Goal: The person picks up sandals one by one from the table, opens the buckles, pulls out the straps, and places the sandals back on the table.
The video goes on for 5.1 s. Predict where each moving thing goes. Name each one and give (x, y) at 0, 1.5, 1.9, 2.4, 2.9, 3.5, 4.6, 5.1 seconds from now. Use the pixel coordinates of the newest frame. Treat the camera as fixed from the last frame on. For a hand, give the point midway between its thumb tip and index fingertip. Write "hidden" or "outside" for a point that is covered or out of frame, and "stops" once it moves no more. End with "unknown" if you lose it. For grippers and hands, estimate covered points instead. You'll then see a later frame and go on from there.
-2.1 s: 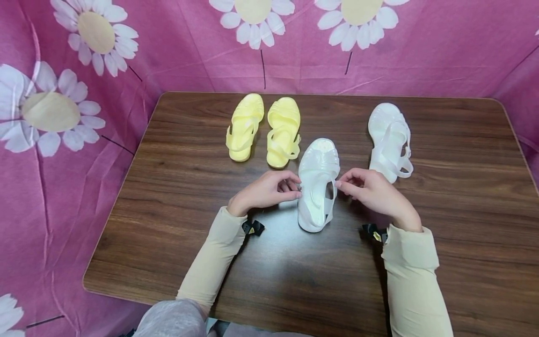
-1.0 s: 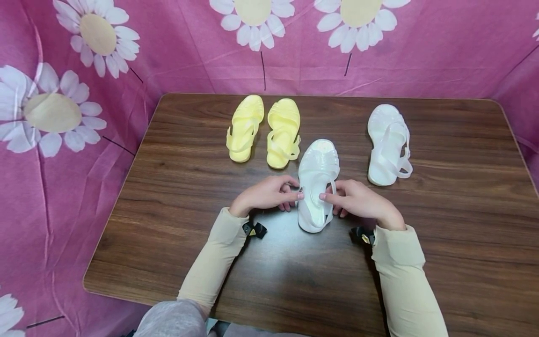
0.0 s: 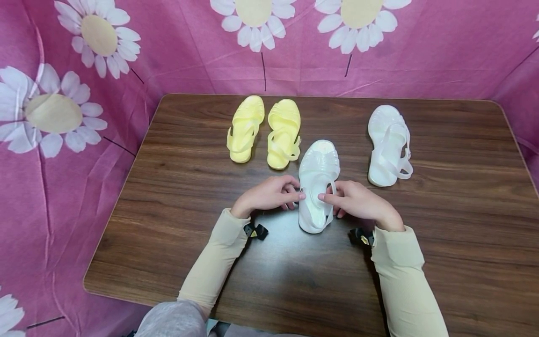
white jelly sandal: (318, 186) (323, 168) (324, 163) (325, 158) (325, 153) (325, 148) (325, 143) (326, 143)
left hand: (309, 193) (313, 180) (315, 179) (316, 178) stops
right hand: (332, 201) (336, 181) (340, 177) (343, 171) (345, 167) (345, 164) (344, 161) (348, 160)

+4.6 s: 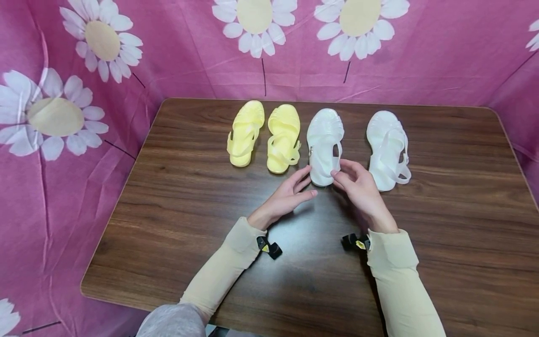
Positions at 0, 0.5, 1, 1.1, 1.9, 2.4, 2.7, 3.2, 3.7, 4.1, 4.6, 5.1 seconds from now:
white jelly sandal: (387, 151) (387, 151) (387, 151) (387, 151) (387, 151) (387, 151) (388, 151) (388, 152) (387, 152) (384, 155) (381, 158) (378, 164)
left hand: (320, 179) (318, 178) (321, 179) (324, 180) (371, 190) (383, 180) (383, 177) (386, 180) (385, 180) (384, 179) (379, 179) (376, 178)
right hand: (343, 165) (347, 164) (353, 165) (360, 162) (449, 150) (426, 157) (418, 159) (415, 159) (414, 160) (410, 161) (406, 167) (400, 173)

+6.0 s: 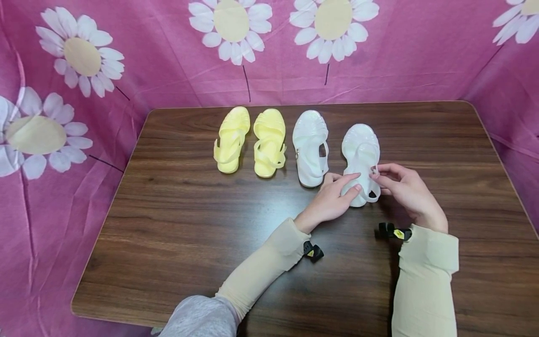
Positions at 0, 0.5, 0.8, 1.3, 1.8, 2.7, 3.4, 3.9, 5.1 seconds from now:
white jelly sandal: (360, 166) (360, 167) (360, 169) (358, 171) (357, 177) (353, 185) stops
left hand: (368, 181) (365, 185) (363, 186) (361, 189) (354, 193) (343, 204) (346, 203) (353, 204) (369, 212)
right hand: (380, 173) (380, 176) (381, 178) (381, 181) (379, 187) (377, 197) (376, 198) (376, 202) (375, 204)

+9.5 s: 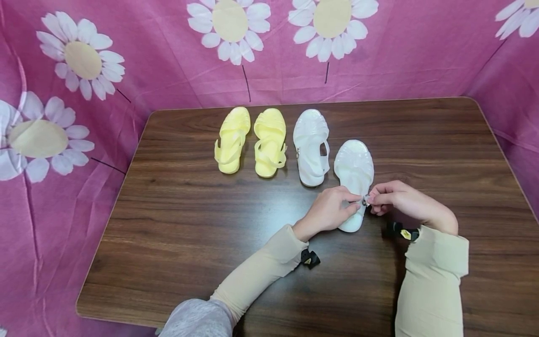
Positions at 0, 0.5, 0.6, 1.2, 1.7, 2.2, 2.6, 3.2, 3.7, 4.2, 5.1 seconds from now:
right hand: (379, 203) (378, 200) (377, 198) (375, 199) (376, 194) (374, 193) (373, 194) (376, 198) (377, 198) (376, 199) (371, 200)

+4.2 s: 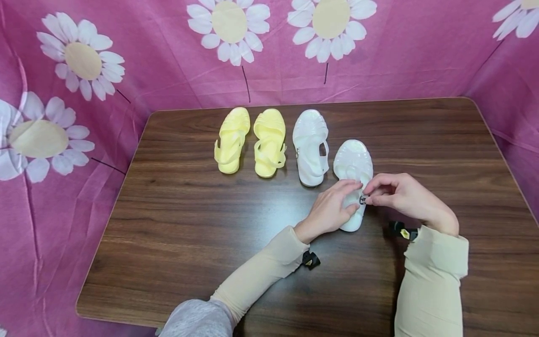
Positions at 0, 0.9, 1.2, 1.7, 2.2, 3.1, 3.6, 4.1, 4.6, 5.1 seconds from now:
left hand: (368, 196) (367, 194) (367, 193) (366, 192) (366, 192) (365, 190) (372, 192) (377, 192) (358, 188) (353, 205)

